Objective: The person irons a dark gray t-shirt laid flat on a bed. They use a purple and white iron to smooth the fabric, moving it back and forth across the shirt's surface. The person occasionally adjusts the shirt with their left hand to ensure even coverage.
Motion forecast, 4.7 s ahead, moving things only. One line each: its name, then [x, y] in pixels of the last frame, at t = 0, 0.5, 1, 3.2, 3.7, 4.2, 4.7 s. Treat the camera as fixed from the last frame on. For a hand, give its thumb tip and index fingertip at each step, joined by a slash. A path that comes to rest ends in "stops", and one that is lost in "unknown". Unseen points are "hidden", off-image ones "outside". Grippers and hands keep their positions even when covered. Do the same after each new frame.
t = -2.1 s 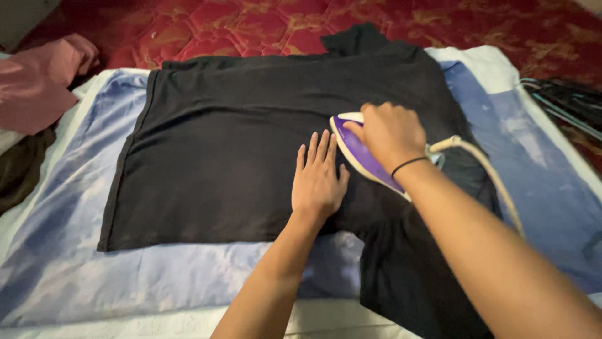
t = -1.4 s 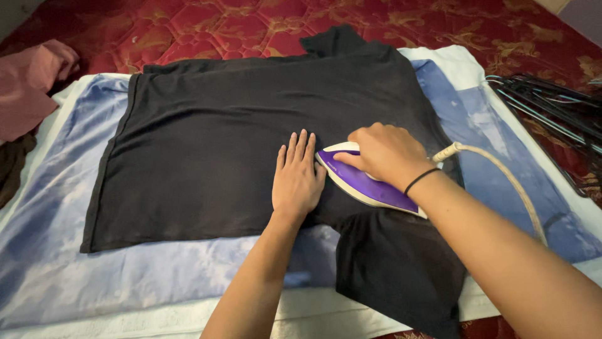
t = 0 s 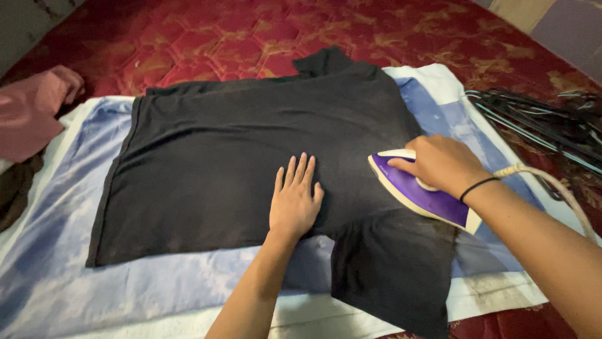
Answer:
purple and white iron: [423, 190] [493, 132] [508, 109] [485, 117] stops
dark gray t-shirt: [273, 168] [273, 168] [273, 168] [296, 183] [300, 206] [305, 222] [294, 219]
left hand: [318, 185]/[310, 157] [323, 187]/[314, 158] [327, 186]/[318, 156] [125, 265]/[125, 272] [114, 310]/[118, 302] [112, 329]/[99, 322] [157, 224]/[148, 201]
right hand: [389, 165]/[409, 160] [478, 106]/[503, 104] [525, 111]/[542, 108] unknown

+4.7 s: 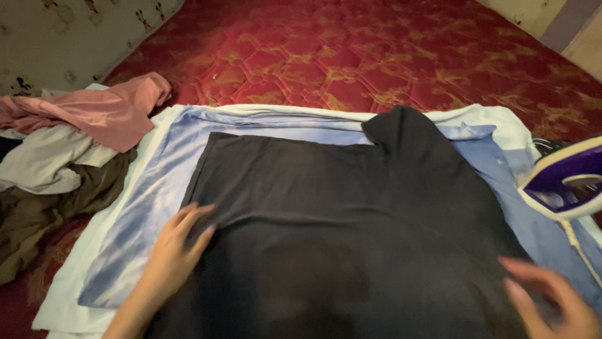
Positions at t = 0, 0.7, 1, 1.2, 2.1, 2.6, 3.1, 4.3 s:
dark gray t-shirt: [334, 250] [319, 232] [313, 229] [312, 230] [318, 248] [319, 247] [316, 248] [325, 255]
left hand: [209, 232]/[206, 209] [206, 154]/[210, 146] [195, 153]/[195, 141] [193, 156]/[195, 147] [171, 197]/[173, 185] [174, 192]/[181, 182] [173, 192]/[174, 179] [207, 233]/[188, 207]
right hand: [505, 282]/[508, 263] [355, 151]/[353, 139] [340, 156]/[348, 133] [329, 172]/[334, 141] [307, 244]/[307, 213] [296, 217]/[290, 203] [291, 215]/[289, 196] [447, 236]/[460, 207]

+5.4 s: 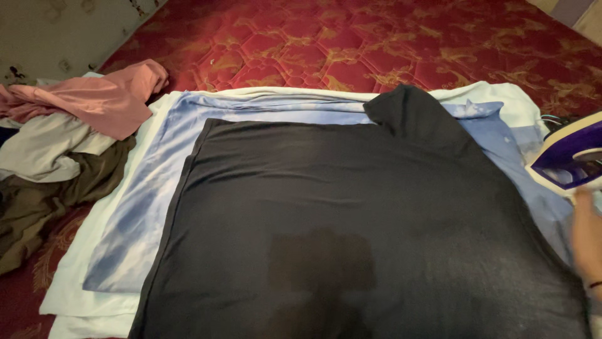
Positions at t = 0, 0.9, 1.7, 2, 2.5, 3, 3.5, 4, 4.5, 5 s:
purple and white iron: [569, 158] [471, 213] [360, 214] [365, 194] [366, 219] [335, 236] [326, 217] [329, 188] [318, 206] [308, 210]
left hand: outside/[365, 330] [349, 222]/[351, 194] [284, 210]/[269, 177] [285, 210]/[268, 178] [286, 210]/[271, 177] [282, 207]/[270, 177] [282, 211]/[270, 178] [282, 222]/[291, 192] [273, 213]/[266, 182] [264, 204]/[258, 172]
right hand: [570, 187]/[576, 191] [448, 185]/[478, 205] [343, 185]/[377, 189] [348, 160]/[382, 168] [341, 189]/[377, 206] [316, 213]/[352, 213] [310, 189]/[346, 191] [314, 153]/[346, 160] [307, 183]/[338, 193] [298, 188]/[332, 196]

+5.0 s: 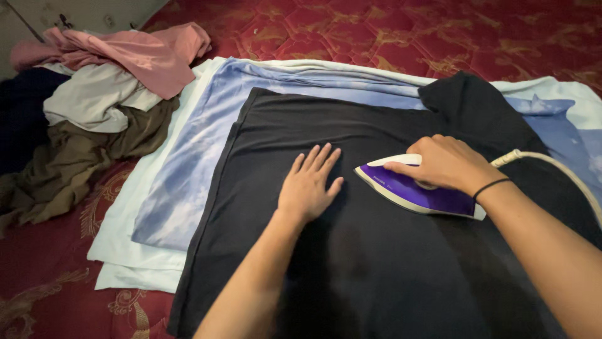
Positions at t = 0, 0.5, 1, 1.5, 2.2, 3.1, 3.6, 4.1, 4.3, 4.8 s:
purple and white iron: [420, 186] [403, 179] [403, 169] [385, 178] [311, 166] [334, 175] [332, 189] [325, 183] [325, 182] [319, 174]
left hand: [340, 180]/[335, 148] [257, 165]/[248, 135] [251, 166]/[239, 137] [244, 167]/[231, 137] [238, 168]/[226, 138] [233, 166]/[214, 138] [233, 167]/[218, 138] [234, 166]/[212, 137] stops
right hand: [386, 166]/[417, 178] [374, 156]/[406, 162] [375, 137]/[407, 156] [352, 157]/[384, 173] [277, 146]/[309, 150] [299, 157]/[331, 167] [300, 176]/[329, 182] [295, 163]/[324, 162] [294, 161]/[324, 161] [289, 152]/[321, 153]

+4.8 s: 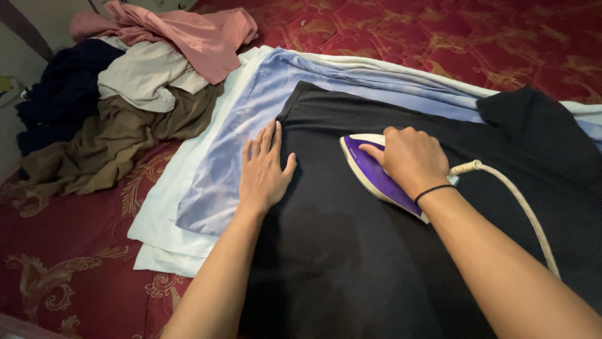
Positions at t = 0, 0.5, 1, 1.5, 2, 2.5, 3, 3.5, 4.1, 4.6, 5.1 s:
purple and white iron: [388, 174] [388, 168] [385, 171] [371, 153] [377, 159] [377, 187] [342, 164] [337, 147] [332, 162] [321, 151] [327, 145]
left hand: [293, 157]/[274, 123] [292, 157]/[276, 124] [291, 129]/[287, 114] [297, 132]/[284, 106] [308, 142]/[301, 111] [289, 161]/[277, 131] [288, 160]/[275, 129] [287, 162]/[274, 131] [287, 162]/[271, 130] [288, 162]/[273, 131] [292, 164]/[284, 133]
right hand: [359, 148]/[391, 152] [358, 143]/[387, 152] [354, 155]/[383, 159] [345, 130]/[377, 136] [345, 132]/[375, 141] [345, 166]/[369, 177] [319, 141]/[336, 135] [310, 117]/[328, 121] [302, 143]/[322, 142] [296, 130]/[320, 123] [301, 117]/[328, 116]

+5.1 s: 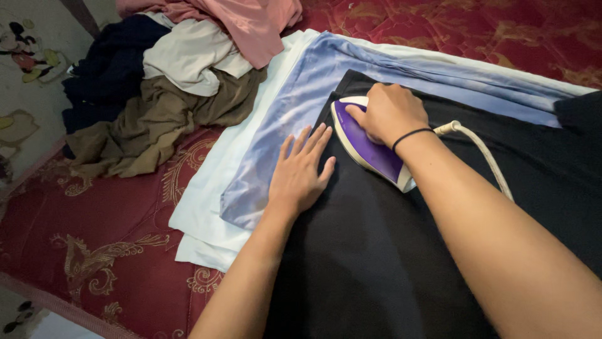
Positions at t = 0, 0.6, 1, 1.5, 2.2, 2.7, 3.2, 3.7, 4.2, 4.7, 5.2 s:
purple and white iron: [373, 143] [436, 175] [508, 197] [502, 191] [487, 180] [571, 204] [598, 236] [589, 260] [561, 229] [535, 190] [561, 218]
left hand: [333, 161]/[327, 127] [335, 162]/[330, 127] [340, 161]/[335, 127] [375, 159]/[377, 133] [413, 165]/[406, 131] [414, 165]/[407, 130] [423, 170]/[419, 134] [463, 174]/[463, 141] [476, 178]/[473, 144] [476, 181]/[477, 146] [494, 188]/[483, 147]
right hand: [347, 111]/[376, 111] [402, 145]/[437, 147] [471, 167]/[497, 172] [467, 165]/[486, 164] [458, 155]/[487, 153] [532, 175]/[557, 178] [549, 205]/[570, 213] [545, 231]/[570, 229] [531, 195]/[562, 198] [512, 154]/[536, 154] [533, 175]/[538, 168]

